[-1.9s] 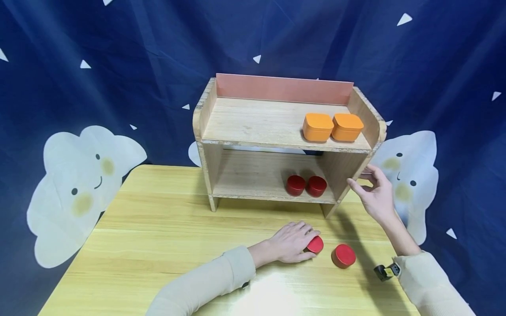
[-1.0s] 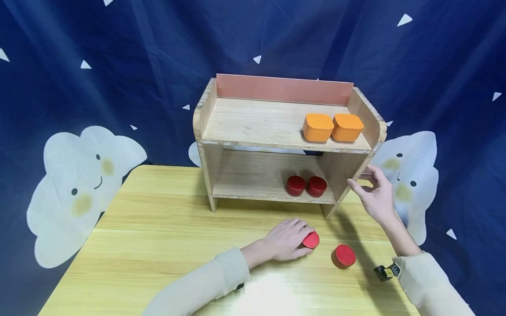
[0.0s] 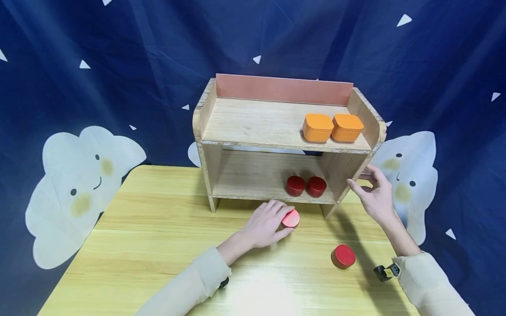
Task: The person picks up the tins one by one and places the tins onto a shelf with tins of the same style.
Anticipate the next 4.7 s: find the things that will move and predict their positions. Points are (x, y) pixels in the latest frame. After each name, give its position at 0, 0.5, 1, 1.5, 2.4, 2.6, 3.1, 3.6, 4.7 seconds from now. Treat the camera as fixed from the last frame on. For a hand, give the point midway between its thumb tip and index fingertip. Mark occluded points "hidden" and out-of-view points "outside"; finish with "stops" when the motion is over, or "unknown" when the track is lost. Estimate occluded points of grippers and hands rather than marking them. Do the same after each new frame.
round red tin: (290, 219) (279, 204) (275, 192) (276, 186) stops
left hand: (293, 220) (282, 204) (277, 194) (278, 186) (277, 184) (277, 183) (279, 190) (297, 210) (336, 246)

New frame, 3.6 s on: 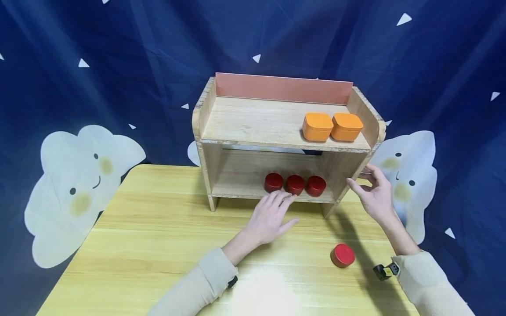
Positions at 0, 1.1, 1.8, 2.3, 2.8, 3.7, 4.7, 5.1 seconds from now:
round red tin: (342, 255) (342, 255) (343, 256) (343, 256) (344, 256) (320, 247) (291, 229) (277, 221)
left hand: (297, 209) (336, 245) (346, 255) (347, 257) (347, 259) (323, 248) (292, 231) (278, 222)

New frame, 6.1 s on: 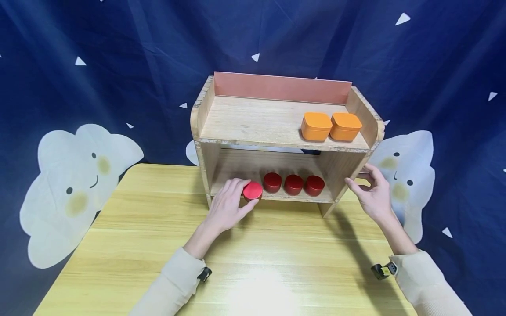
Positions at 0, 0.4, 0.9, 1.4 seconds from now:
round red tin: (252, 192) (251, 184) stops
left hand: (253, 192) (251, 185) (250, 182) (250, 180)

